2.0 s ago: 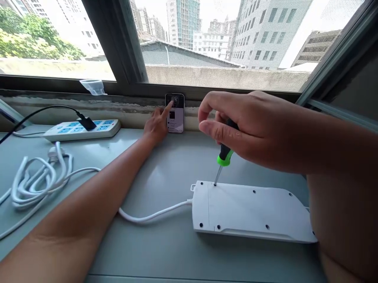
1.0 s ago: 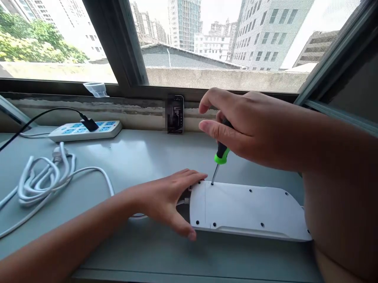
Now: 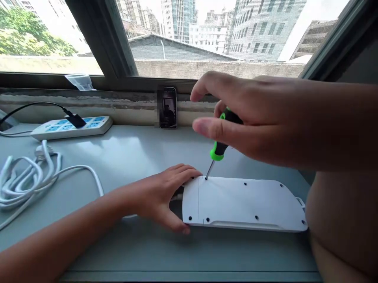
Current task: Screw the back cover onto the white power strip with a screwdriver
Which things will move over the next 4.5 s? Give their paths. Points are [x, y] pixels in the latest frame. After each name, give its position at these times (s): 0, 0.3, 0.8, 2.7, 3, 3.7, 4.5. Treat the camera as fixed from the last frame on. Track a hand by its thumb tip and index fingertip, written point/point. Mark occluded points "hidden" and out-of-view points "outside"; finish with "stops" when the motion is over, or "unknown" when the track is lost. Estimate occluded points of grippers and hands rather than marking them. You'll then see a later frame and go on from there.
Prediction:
green and black screwdriver: [218, 151] [217, 148] [215, 143] [216, 148] [216, 147] [217, 144] [216, 150]
left hand: [190, 237]/[204, 178] [192, 232]/[204, 178] [190, 222]/[203, 177] [192, 226]/[203, 173] stops
right hand: [201, 133]/[197, 112] [195, 131]/[182, 99] [197, 111]/[194, 101] [203, 119]/[198, 118] unknown

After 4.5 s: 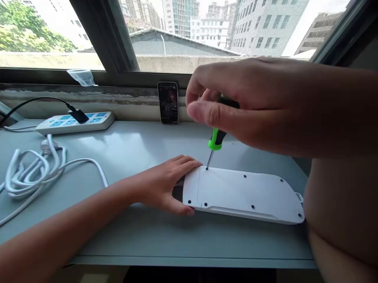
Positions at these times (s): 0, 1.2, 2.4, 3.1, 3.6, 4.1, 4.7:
green and black screwdriver: [216, 141] [220, 137] [225, 137] [225, 165] [225, 182] [228, 191] [226, 191]
left hand: [193, 217]/[204, 168] [198, 215]/[206, 167] [214, 168]/[218, 160] [198, 217]/[209, 167] [198, 214]/[211, 170] [185, 126]/[182, 113] [185, 108]/[177, 98]
right hand: [193, 112]/[203, 115] [197, 88]/[198, 99] [220, 129]/[203, 100] [215, 147]/[193, 122] [215, 186]/[201, 172] [235, 185]/[198, 181] [233, 185]/[225, 196]

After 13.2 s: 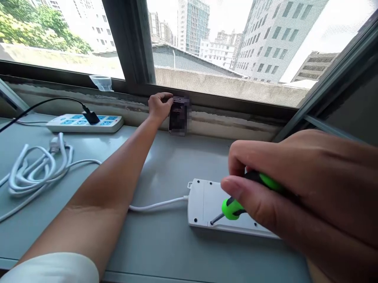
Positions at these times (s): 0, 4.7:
green and black screwdriver: [234, 207] [242, 206]
right hand: [228, 189]/[230, 182] [237, 178]/[253, 187]

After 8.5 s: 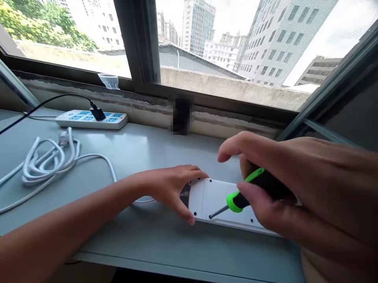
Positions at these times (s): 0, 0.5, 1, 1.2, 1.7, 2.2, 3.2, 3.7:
green and black screwdriver: [237, 201] [238, 199] [238, 195] [238, 194] [230, 185] [230, 187] [228, 195] hidden
right hand: [245, 190]/[229, 164] [236, 182]/[227, 174] unknown

